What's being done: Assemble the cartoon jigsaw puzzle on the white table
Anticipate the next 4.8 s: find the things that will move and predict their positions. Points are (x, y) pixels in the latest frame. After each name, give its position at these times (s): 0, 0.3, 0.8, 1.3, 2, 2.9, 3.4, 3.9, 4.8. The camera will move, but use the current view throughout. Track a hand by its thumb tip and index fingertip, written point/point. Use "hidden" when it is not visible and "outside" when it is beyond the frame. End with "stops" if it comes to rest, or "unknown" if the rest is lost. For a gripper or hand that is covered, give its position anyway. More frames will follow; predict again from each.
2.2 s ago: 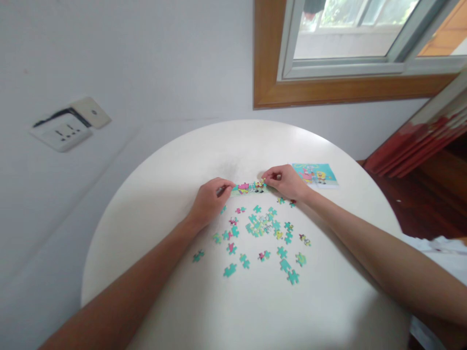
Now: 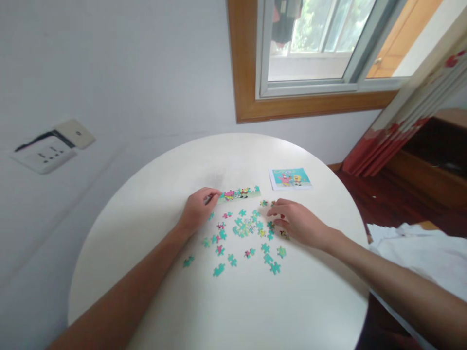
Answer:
teal puzzle piece: (271, 226) (273, 223) (255, 182) (252, 187) (255, 179) (254, 182) (256, 180) (256, 181) (253, 188)
right hand: (278, 221)/(268, 221) (279, 227)/(271, 226) (257, 181)/(255, 183) (252, 183)/(251, 186) (254, 177)/(251, 176) (254, 181)/(252, 181) (255, 179)/(254, 179) (254, 178)/(255, 178) (254, 187)/(254, 190)

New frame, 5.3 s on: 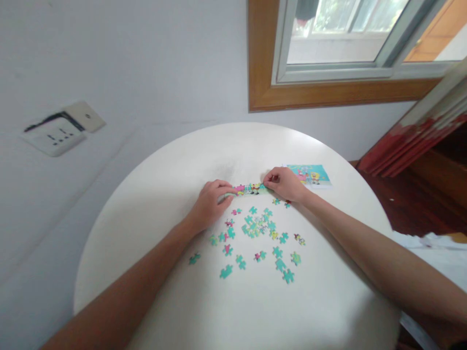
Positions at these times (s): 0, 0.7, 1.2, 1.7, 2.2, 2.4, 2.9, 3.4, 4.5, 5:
left hand: (232, 196)/(238, 191) (226, 193)/(226, 186) (228, 198)/(226, 188) (229, 196)/(226, 188) (211, 187)/(213, 184) (214, 190)/(217, 188) (217, 189)/(219, 189) stops
right hand: (267, 184)/(265, 186) (277, 178)/(266, 183) (282, 172)/(270, 174) (283, 172)/(273, 173) (284, 172)/(275, 173) (284, 173)/(275, 174) (282, 175)/(273, 175) (282, 176)/(273, 177) (282, 174)/(273, 175) (280, 171)/(271, 173)

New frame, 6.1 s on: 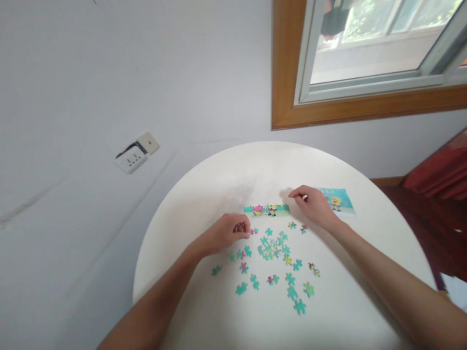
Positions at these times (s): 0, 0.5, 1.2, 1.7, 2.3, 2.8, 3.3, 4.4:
pink and white patterned puzzle piece: (243, 231) (258, 202) stops
pink-tipped teal puzzle piece: (254, 231) (254, 231) (254, 231) (254, 231) (254, 231) (250, 231) (249, 213) (253, 203)
left hand: (248, 235)/(247, 236) (261, 202)/(261, 200) (260, 201)/(262, 202) (259, 199)/(261, 198) (252, 229)/(258, 223) (250, 234)/(253, 238) (252, 217)/(252, 220) (255, 199)/(254, 202)
right hand: (299, 198)/(290, 198) (292, 203)/(284, 204) (292, 204)/(284, 205) (292, 204)/(284, 205) (289, 199)/(280, 201) (280, 202)/(272, 206) (279, 198)/(271, 202) (282, 201)/(274, 205)

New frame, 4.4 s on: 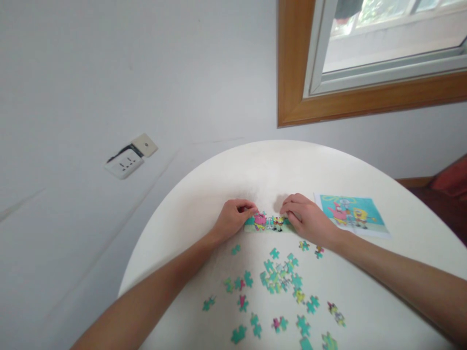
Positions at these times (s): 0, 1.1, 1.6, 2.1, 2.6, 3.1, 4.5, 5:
teal puzzle piece with pink patch: (239, 284) (239, 284) (239, 284) (239, 284) (239, 284) (241, 272) hidden hidden
teal puzzle piece with pink stripe: (242, 302) (242, 302) (242, 302) (242, 302) (242, 302) (242, 302) hidden (258, 316)
left hand: (258, 210)/(257, 213) (247, 214)/(260, 217) (246, 213)/(257, 218) (247, 212)/(257, 213) (235, 301)/(236, 282) (239, 274)/(237, 274) (246, 290)/(253, 303) (256, 319)/(254, 308)

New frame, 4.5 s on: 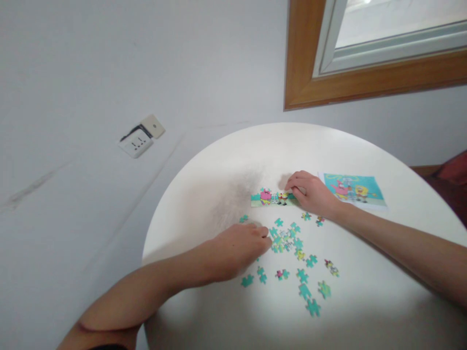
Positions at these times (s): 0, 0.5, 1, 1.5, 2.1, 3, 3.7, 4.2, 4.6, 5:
teal puzzle piece with pink stripe: hidden (263, 267) (259, 219) (256, 187) (256, 192) (256, 190) stops
left hand: (253, 249)/(258, 258) (261, 269)/(259, 261) (259, 259)/(263, 264) (256, 184)/(256, 184) (256, 189)/(257, 190) (259, 185)/(258, 193) (255, 180)/(261, 190) (259, 183)/(263, 181) stops
right hand: (294, 189)/(285, 194) (294, 189)/(286, 194) (294, 189)/(286, 193) (295, 189)/(286, 194) (294, 190)/(285, 195) (300, 183)/(290, 186) (307, 174)/(298, 177) (306, 176)/(297, 178) stops

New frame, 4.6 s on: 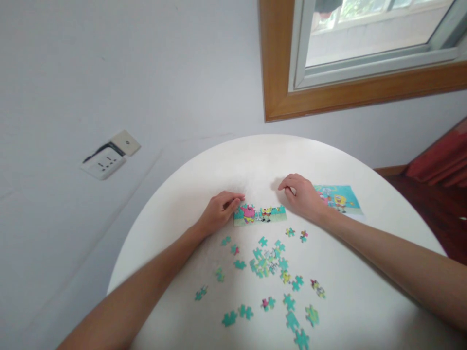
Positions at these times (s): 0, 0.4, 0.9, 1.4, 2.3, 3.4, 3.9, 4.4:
teal, red and dark patterned puzzle piece: (304, 236) (304, 236) (304, 236) (304, 236) (304, 236) (301, 235) (270, 203) (262, 208)
left hand: (239, 200)/(245, 199) (239, 200)/(244, 199) (239, 200)/(244, 199) (239, 201)/(244, 199) (239, 200)/(244, 199) (250, 227)/(256, 209) (255, 231)/(260, 213) (255, 232)/(260, 214)
right hand: (288, 190)/(279, 193) (287, 191)/(278, 194) (286, 190)/(278, 194) (288, 187)/(279, 190) (290, 186)/(281, 188) (309, 240)/(301, 242) (269, 203)/(268, 206) (265, 207)/(262, 210)

